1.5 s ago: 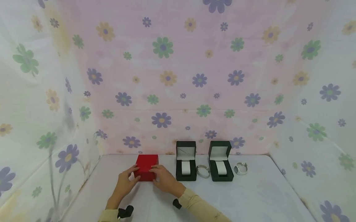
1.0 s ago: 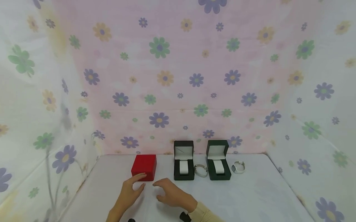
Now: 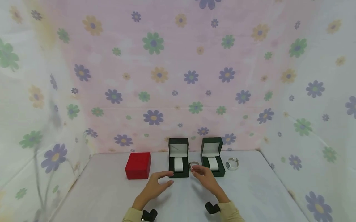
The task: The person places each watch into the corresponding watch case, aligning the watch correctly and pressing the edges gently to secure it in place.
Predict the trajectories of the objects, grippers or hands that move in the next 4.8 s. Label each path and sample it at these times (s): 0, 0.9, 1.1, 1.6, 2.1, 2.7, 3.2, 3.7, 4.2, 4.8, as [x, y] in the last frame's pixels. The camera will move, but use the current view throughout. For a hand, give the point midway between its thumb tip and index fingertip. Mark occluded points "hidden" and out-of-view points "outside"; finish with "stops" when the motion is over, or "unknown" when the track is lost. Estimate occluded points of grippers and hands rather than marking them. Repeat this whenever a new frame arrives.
left hand: [170, 177] [174, 164] [174, 164] [175, 164] [175, 165] [175, 165] [176, 164] [175, 164] [175, 162] [175, 161]
right hand: [188, 169] [187, 163] [187, 163] [186, 164] [187, 163] [187, 164] [188, 163] [189, 163] stops

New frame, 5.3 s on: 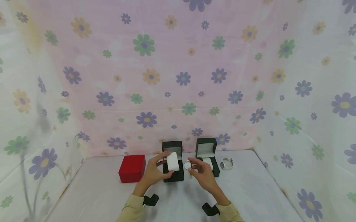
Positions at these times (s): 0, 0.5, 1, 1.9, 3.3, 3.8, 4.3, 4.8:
white watch cushion: [173, 162] [175, 171] [175, 174] [173, 175] [176, 174] [176, 184] [174, 187] [176, 196]
white-faced watch with cream strap: [188, 166] [184, 163] [181, 168] [180, 172] [181, 170] [180, 180] [178, 184] [181, 193]
left hand: [169, 162] [171, 172] [172, 174] [169, 175] [169, 175] [169, 184] [167, 186] [168, 193]
right hand: [184, 164] [181, 161] [179, 166] [178, 172] [180, 177] [181, 189] [180, 193] [179, 192]

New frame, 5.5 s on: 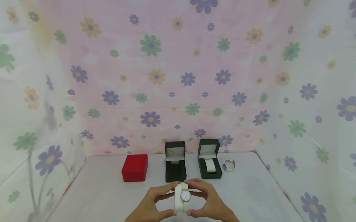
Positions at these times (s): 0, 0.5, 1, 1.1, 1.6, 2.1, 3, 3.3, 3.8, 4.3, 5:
white watch cushion: [181, 198] [184, 200] [186, 188] [186, 187] [185, 186] [183, 186] [179, 196] [180, 199] [182, 197] [184, 204] [181, 179]
white-faced watch with cream strap: [185, 195] [188, 198] [189, 186] [188, 184] [186, 183] [183, 183] [181, 195] [181, 197] [182, 195] [184, 201] [181, 177]
left hand: [174, 194] [177, 197] [180, 187] [180, 185] [179, 183] [177, 183] [175, 193] [176, 195] [175, 193] [178, 200] [175, 178]
right hand: [182, 194] [183, 195] [185, 186] [186, 184] [183, 183] [181, 183] [180, 193] [180, 195] [182, 194] [183, 199] [180, 177]

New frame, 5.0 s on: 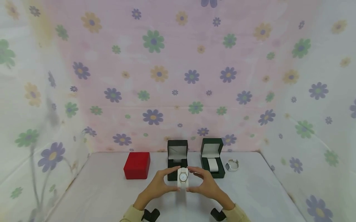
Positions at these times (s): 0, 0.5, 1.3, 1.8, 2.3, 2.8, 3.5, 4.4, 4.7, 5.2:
white watch cushion: [182, 178] [178, 167] stops
white-faced watch with cream strap: [183, 177] [178, 165] stops
left hand: [177, 177] [172, 166] [173, 165] [171, 166] [171, 165] [171, 166] [161, 150] [167, 141] [167, 144] [168, 146]
right hand: [182, 177] [177, 167] [177, 166] [176, 167] [176, 166] [175, 166] [186, 150] [180, 142] [181, 144] [181, 146]

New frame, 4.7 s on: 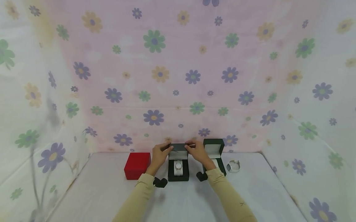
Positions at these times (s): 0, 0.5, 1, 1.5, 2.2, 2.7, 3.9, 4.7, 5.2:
left hand: [168, 144] [168, 146] [169, 149] [169, 152] [169, 168] [169, 169] [175, 182] [193, 165] [207, 163]
right hand: [182, 145] [182, 147] [182, 150] [182, 153] [181, 170] [181, 170] [188, 193] [228, 165] [226, 165]

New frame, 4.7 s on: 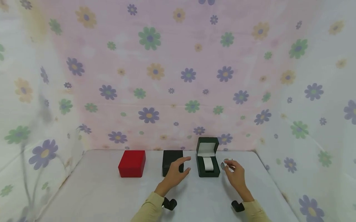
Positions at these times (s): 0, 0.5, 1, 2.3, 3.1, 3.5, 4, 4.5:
left hand: [188, 164] [202, 162] stops

